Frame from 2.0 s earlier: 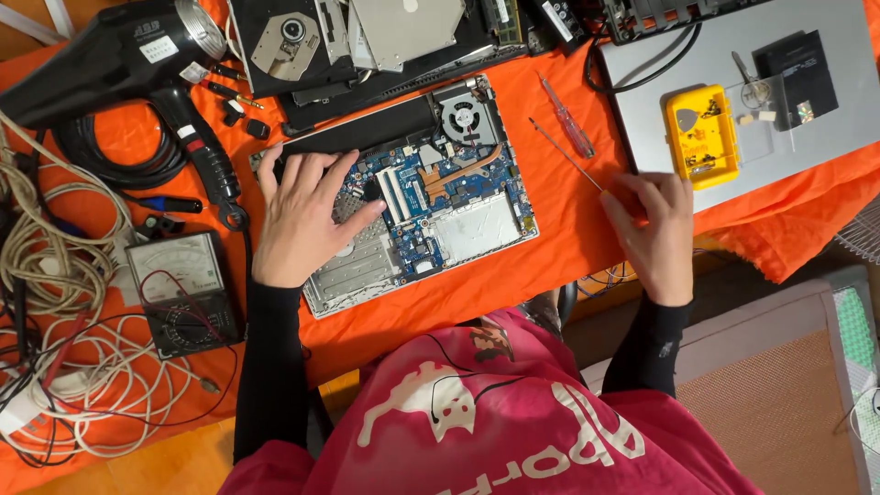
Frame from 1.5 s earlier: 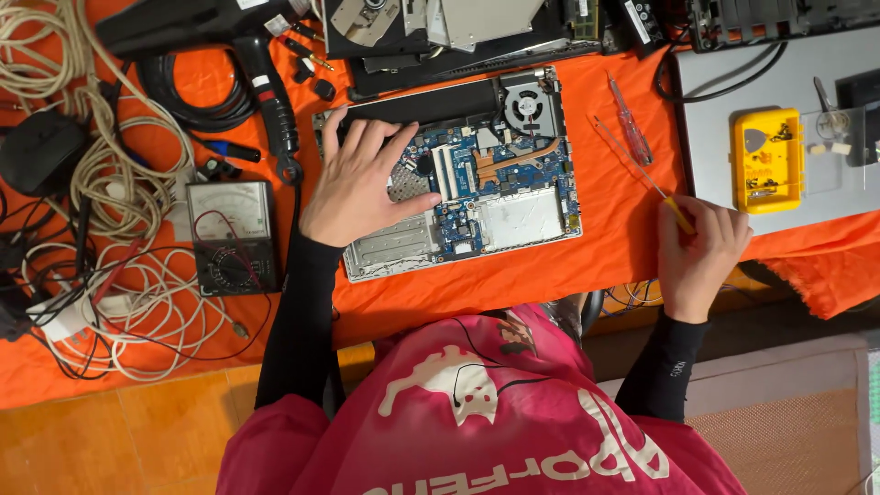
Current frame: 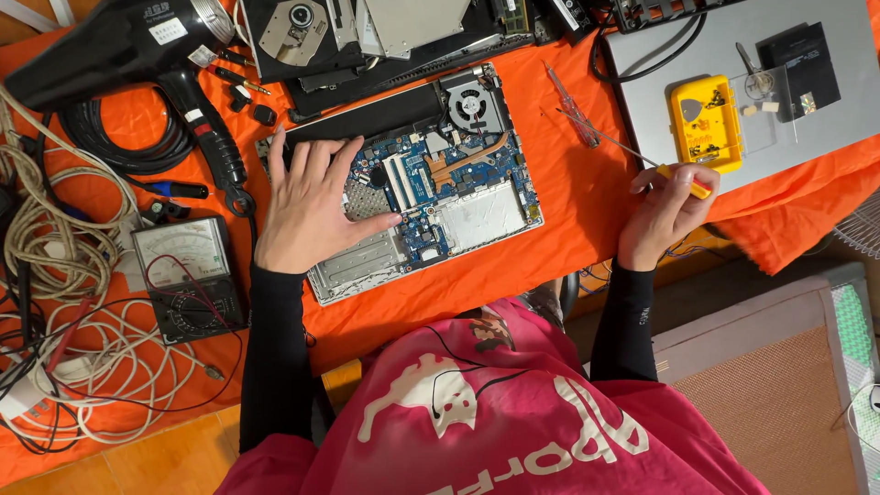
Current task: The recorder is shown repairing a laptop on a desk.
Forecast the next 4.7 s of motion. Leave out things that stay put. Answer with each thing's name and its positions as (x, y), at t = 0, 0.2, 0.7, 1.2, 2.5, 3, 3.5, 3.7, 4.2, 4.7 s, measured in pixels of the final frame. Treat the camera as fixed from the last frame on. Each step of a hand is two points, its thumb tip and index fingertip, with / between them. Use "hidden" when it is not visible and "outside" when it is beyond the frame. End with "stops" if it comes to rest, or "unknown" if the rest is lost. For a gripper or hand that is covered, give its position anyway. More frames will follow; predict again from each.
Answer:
yellow-handled screwdriver: (638, 157) (635, 155) (629, 152) (634, 150) (562, 10) (543, 40) (537, 58) (535, 52) (521, 51) (525, 48)
left hand: (398, 224)/(355, 140) (399, 227)/(357, 138) (398, 229)/(356, 139) (399, 231)/(355, 137) (513, 246)/(515, 194) (518, 251)/(512, 195) (456, 209)/(433, 178) (456, 206)/(432, 176) (455, 196)/(436, 172) (371, 179)/(354, 151)
right hand: (688, 174)/(682, 173) (681, 169)/(677, 170) (675, 164)/(670, 166) (690, 166)/(677, 172) outside/(612, 14) (614, 9)/(597, 32) (601, 28)/(583, 46) (597, 19)/(580, 42) (592, 13)/(573, 38) (590, 18)/(570, 35)

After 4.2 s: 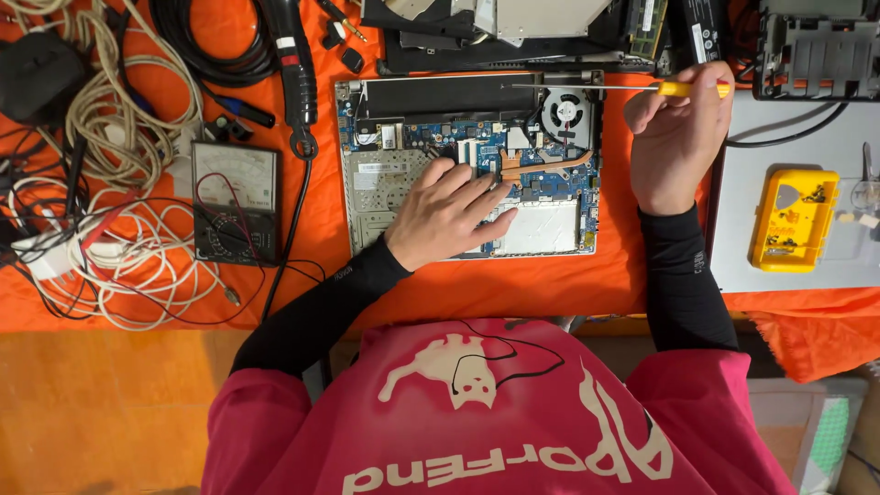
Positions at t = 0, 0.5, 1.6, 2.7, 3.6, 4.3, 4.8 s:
yellow-handled screwdriver: (626, 88) (631, 86) (620, 89) (634, 76) (630, 88) (615, 110) (577, 134)
left hand: (509, 213)/(497, 183) (432, 170)/(424, 137) (458, 210)/(458, 111) (468, 211)/(449, 146) (456, 196)/(442, 123) (444, 196)/(413, 103) (429, 186)/(401, 106)
right hand: (717, 75)/(685, 93) (712, 79)/(683, 89) (703, 78)/(680, 96) (720, 67)/(695, 78) (710, 78)/(699, 77) (682, 96)/(685, 98) (621, 121)/(628, 121)

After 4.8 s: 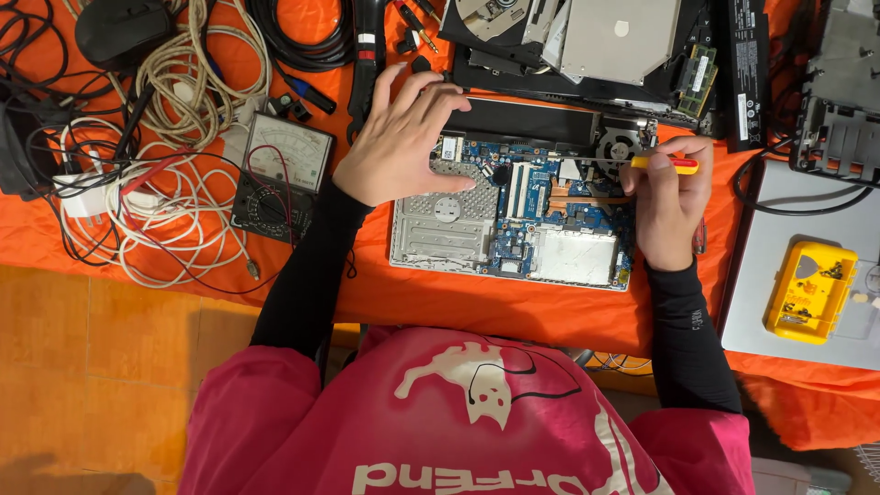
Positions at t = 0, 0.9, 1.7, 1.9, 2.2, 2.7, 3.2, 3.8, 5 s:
right hand: (660, 156)/(665, 157) (651, 156)/(655, 157) (651, 156)/(658, 157) (652, 155)/(658, 156) (653, 154)/(659, 157) (653, 159)/(659, 161) (645, 168)/(654, 167) stops

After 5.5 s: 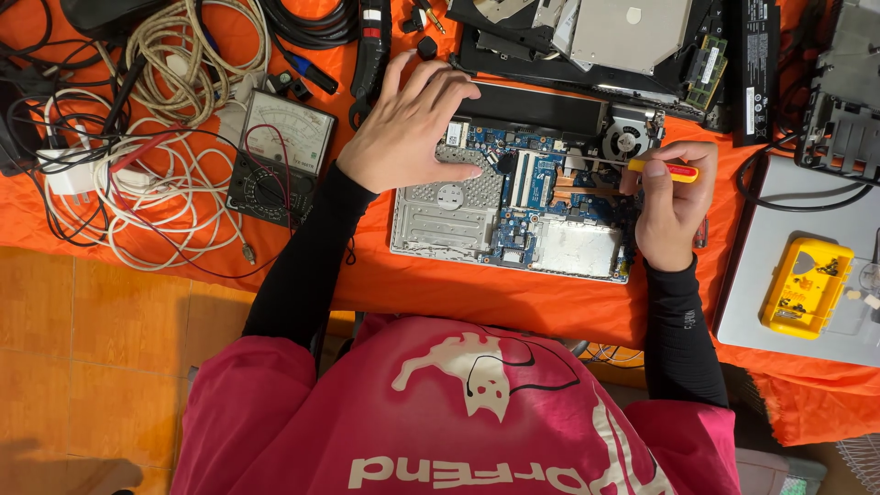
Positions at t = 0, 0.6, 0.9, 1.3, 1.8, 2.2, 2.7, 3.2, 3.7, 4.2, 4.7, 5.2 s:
yellow-handled screwdriver: (615, 162) (616, 162) (618, 163) (616, 162) (616, 163) (616, 165) (617, 165) (615, 164) (615, 149) (572, 125) (536, 113) (540, 115)
left hand: (476, 175)/(468, 95) (477, 176)/(468, 95) (475, 178)/(470, 110) stops
right hand: (653, 162)/(662, 163) (655, 161)/(664, 160) (657, 160)/(666, 161) (655, 160)/(664, 162) (655, 161)/(663, 162) (653, 163)/(663, 163) (653, 163)/(663, 163) (650, 163)/(662, 163) (647, 144)/(661, 145) (581, 117)/(594, 99) (512, 113)/(532, 96) (537, 114)/(524, 74)

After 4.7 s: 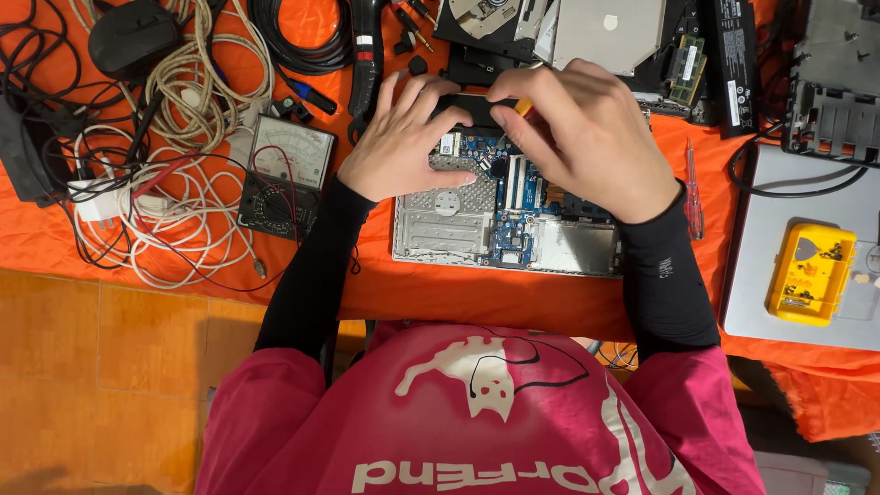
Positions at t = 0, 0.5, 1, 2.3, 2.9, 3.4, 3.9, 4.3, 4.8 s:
yellow-handled screwdriver: (517, 115) (518, 115) (495, 117) hidden hidden (532, 102) (530, 93) (528, 106) hidden
left hand: (471, 183)/(462, 124) (467, 184)/(462, 122) (469, 175)/(464, 131) (476, 147)/(471, 102) (480, 135)/(474, 81) (478, 132)/(472, 80) (479, 126)/(469, 81) stops
right hand: (495, 117)/(512, 100) (517, 115)/(499, 78) (500, 120)/(482, 88) (518, 120)/(494, 75) (524, 128)/(499, 86) (526, 124)/(500, 73) (525, 110)/(498, 63) (523, 114)/(488, 68) (513, 105)/(483, 59)

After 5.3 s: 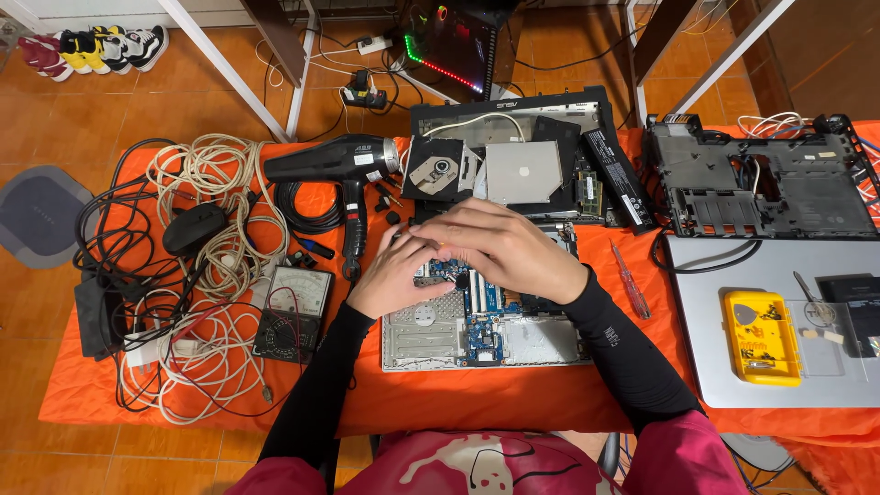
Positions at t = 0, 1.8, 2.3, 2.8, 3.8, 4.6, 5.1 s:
yellow-handled screwdriver: hidden (568, 159) (560, 155) (633, 156) (793, 343) (820, 385) (806, 386)
left hand: (450, 290)/(440, 257) outside unknown
right hand: (443, 257)/(417, 227) (571, 154)/(588, 104) (565, 149)/(581, 100) (668, 148)/(746, 78) (854, 400)/(837, 386) outside/(878, 425) (855, 425)/(844, 413)

